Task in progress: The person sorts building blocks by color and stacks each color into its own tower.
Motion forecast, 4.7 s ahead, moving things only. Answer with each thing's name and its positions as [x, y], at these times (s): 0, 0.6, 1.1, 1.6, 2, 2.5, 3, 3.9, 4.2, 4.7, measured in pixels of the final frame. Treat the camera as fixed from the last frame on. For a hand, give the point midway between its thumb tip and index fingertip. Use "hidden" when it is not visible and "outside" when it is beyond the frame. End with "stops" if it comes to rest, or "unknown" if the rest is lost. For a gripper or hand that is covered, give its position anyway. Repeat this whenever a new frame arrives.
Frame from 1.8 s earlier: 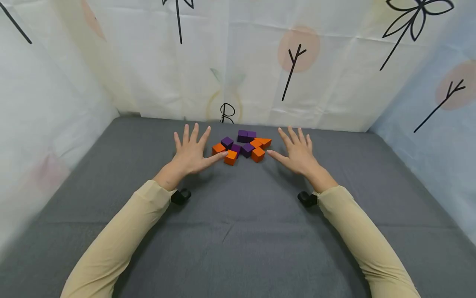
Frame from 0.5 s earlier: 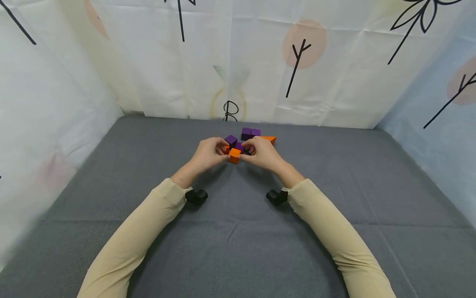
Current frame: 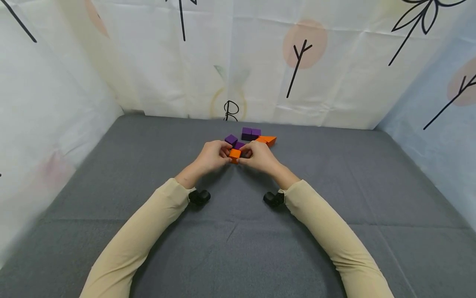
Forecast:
orange cube: [235, 156] [236, 158] [231, 161] [218, 163] [213, 164] stops
left hand: [230, 154] [231, 158] [226, 161] [214, 163] [208, 163] stops
right hand: [238, 156] [237, 159] [232, 164] [220, 164] [215, 164] [214, 165] [222, 152] [218, 147] [219, 150] [222, 152]

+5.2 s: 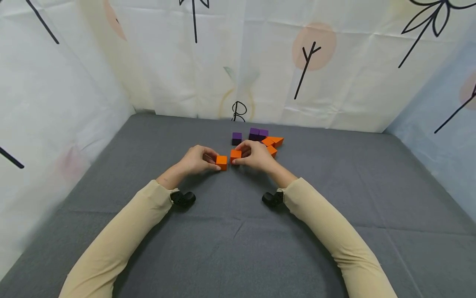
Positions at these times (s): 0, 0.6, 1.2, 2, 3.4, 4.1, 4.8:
right hand: [233, 156] [231, 161] [232, 162] [236, 157] [270, 148] [269, 150] [265, 150]

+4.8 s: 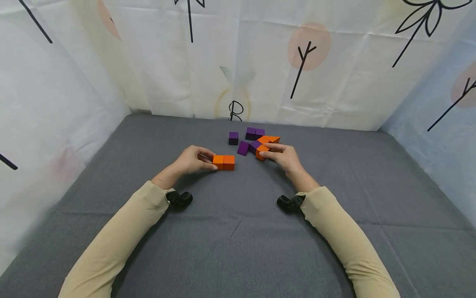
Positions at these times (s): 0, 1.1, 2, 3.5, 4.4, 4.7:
orange cube: [262, 152] [241, 152] [229, 152] [219, 155] stops
right hand: [261, 149] [240, 148] [228, 147] [221, 150] [245, 143] [253, 141]

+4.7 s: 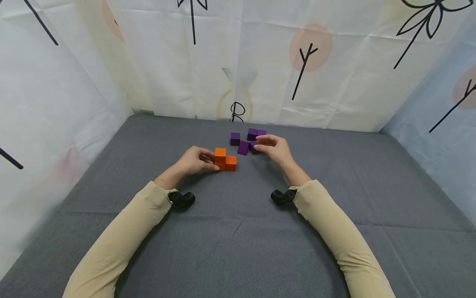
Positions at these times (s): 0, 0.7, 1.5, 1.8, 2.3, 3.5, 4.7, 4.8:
orange cube: hidden [265, 142] [265, 143] [266, 142] [267, 145] [252, 146] [233, 154] [233, 155]
right hand: [255, 142] [263, 141] [264, 142] [265, 142] [267, 143] [252, 144] [232, 152] [231, 152]

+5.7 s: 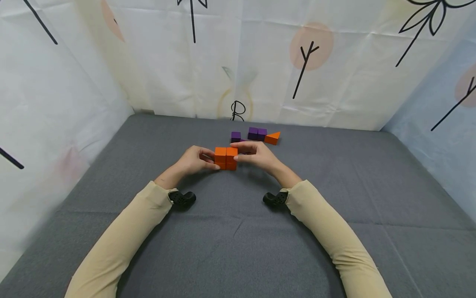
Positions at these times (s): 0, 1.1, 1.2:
right hand: [231, 151] [247, 142] unknown

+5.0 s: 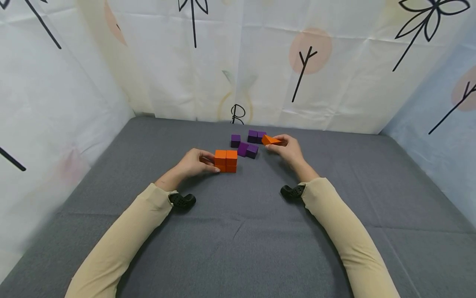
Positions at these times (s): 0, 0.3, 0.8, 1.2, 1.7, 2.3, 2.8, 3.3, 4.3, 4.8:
orange triangular block: [271, 140] [268, 138] [262, 137] [257, 138] [251, 140] [239, 144] [231, 147] [226, 150] stops
right hand: [269, 143] [266, 140] [258, 135] [253, 137] [246, 139] [235, 145] [227, 148] [222, 151] stops

